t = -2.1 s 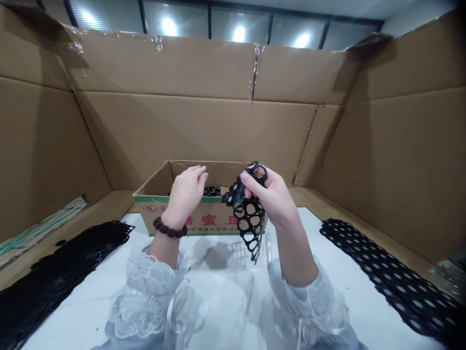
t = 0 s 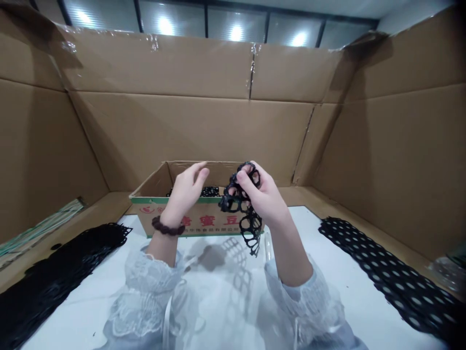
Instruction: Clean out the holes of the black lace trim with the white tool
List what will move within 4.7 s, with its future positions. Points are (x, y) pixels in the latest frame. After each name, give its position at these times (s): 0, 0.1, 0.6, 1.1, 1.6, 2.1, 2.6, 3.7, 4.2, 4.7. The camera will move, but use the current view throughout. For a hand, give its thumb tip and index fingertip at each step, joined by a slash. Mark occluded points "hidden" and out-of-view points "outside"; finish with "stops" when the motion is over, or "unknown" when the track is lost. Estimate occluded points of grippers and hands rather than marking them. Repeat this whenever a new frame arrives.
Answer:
black perforated lace strip: (246, 208) (244, 208) (237, 219) (249, 222) (240, 224) (240, 216) (245, 218) (253, 217) (240, 224) (238, 201)
left hand: (206, 171)/(208, 164) (223, 179)/(231, 169) (228, 186)/(230, 174) (191, 175)/(191, 166) (207, 169)/(210, 177) (220, 178)/(223, 178) (192, 172)/(189, 167) (217, 175)/(215, 185) (214, 183)/(214, 185) (219, 193)/(217, 203)
right hand: (238, 171)/(243, 179) (236, 175)/(237, 180) (228, 180)/(227, 192) (239, 173)/(241, 188) (223, 184)/(229, 188) (228, 181)/(235, 176) (234, 179)/(244, 172) (234, 193)/(236, 183) (217, 193)/(221, 195) (233, 204)/(240, 206)

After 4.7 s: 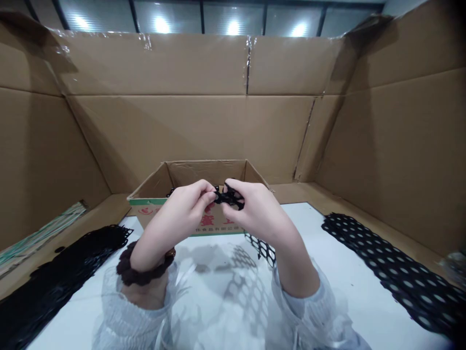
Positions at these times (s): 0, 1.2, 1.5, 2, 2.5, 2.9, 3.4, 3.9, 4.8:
black perforated lace strip: (234, 200) (216, 220) (220, 227) (221, 227) (227, 235) (228, 229) (238, 235) (229, 214) (225, 210)
small black ring: hidden hidden hidden hidden hidden (207, 189) (190, 163) hidden hidden
left hand: (214, 193)/(213, 203) (209, 186)/(210, 187) (213, 192)/(216, 194) (212, 186)/(211, 188) (206, 180)/(207, 182) (213, 191)/(210, 194) (194, 163)/(194, 170) (213, 183)/(222, 182) (204, 181)/(211, 169)
right hand: (229, 203)/(236, 205) (214, 190)/(214, 189) (220, 190)/(216, 196) (225, 184)/(224, 188) (223, 184)/(222, 191) (228, 181)/(229, 187) (232, 178)/(230, 183) (225, 178)/(222, 182) (225, 176)/(226, 175)

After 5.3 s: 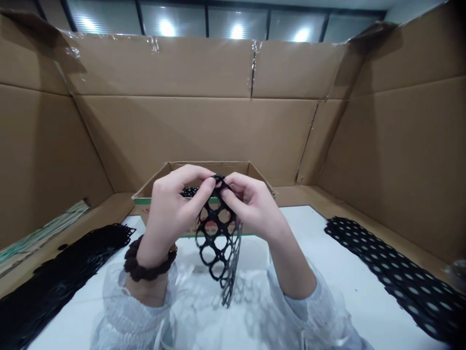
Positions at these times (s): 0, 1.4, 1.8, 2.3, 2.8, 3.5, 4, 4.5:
black perforated lace strip: (220, 231) (226, 221) (243, 222) (237, 217) (237, 221) (235, 223) (205, 224) (138, 224)
left hand: (213, 181)/(217, 180) (191, 165)/(197, 171) (195, 168)/(200, 167) (185, 165)/(193, 163) (220, 183)/(220, 163) (187, 168)/(183, 162) (186, 174)/(185, 176) (104, 186)/(105, 182)
right hand: (223, 191)/(216, 194) (220, 191)/(218, 199) (234, 180)/(232, 184) (234, 176)/(235, 183) (239, 169)/(241, 177) (226, 185)/(227, 189) (204, 218)/(202, 211) (195, 256)/(198, 247)

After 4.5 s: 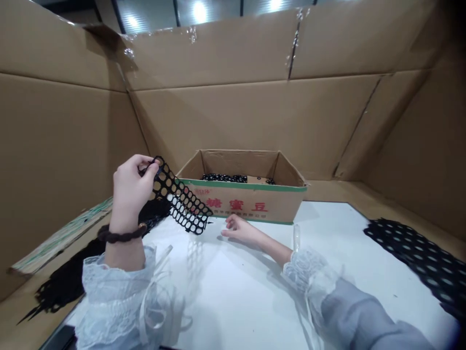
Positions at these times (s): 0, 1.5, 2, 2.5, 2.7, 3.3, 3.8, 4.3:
black perforated lace strip: (181, 198) (104, 250) hidden hidden hidden hidden hidden hidden
left hand: (159, 165)/(158, 163) (59, 223)/(52, 229) (169, 209)/(151, 203) unknown
right hand: (222, 232)/(224, 226) (146, 203)/(151, 197) (228, 226)/(228, 223) (304, 145)/(300, 153) (305, 131)/(298, 140) (293, 156)/(289, 162) (311, 161)/(306, 170) (351, 131)/(327, 150)

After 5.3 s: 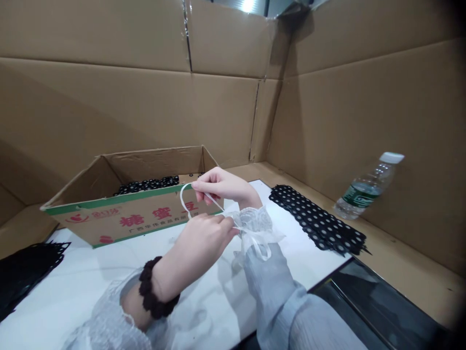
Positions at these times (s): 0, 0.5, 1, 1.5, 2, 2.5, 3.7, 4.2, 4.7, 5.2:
left hand: (236, 231)/(228, 234) (139, 188)/(133, 199) (178, 201)/(184, 191) (237, 232)/(236, 241) (238, 232)/(237, 240) (211, 210)/(208, 221) (195, 188)/(197, 189) (190, 199)/(194, 193) (196, 206)/(193, 213) (175, 175)/(174, 180)
right hand: (191, 186)/(201, 203) (190, 181)/(198, 198) (202, 154)/(202, 169) (219, 152)/(217, 164) (209, 204)/(220, 227) (236, 159)/(232, 176) (194, 146)/(196, 177) (206, 193)/(202, 188) (230, 139)/(221, 136) (195, 179)/(195, 193)

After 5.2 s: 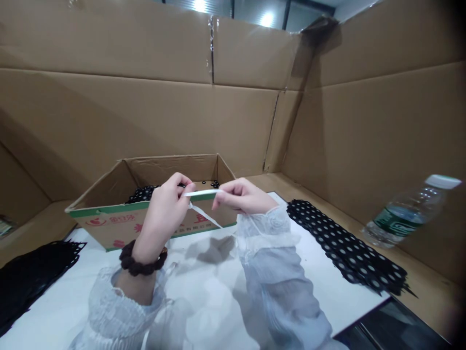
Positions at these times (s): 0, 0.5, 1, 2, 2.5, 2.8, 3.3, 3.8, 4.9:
left hand: (194, 187)/(192, 192) (203, 207)/(198, 214) (188, 192)/(190, 196) (215, 208)/(215, 180) (235, 209)/(231, 215) (229, 203)/(224, 209) (230, 201)/(215, 209) (238, 202)/(236, 191) (242, 232)/(245, 236)
right hand: (217, 195)/(214, 209) (287, 144)/(265, 147) (202, 198)/(213, 213) (218, 177)/(216, 193) (217, 179)/(220, 198) (215, 184)/(214, 202) (231, 171)/(221, 179) (227, 173)/(218, 180) (220, 177)/(219, 193)

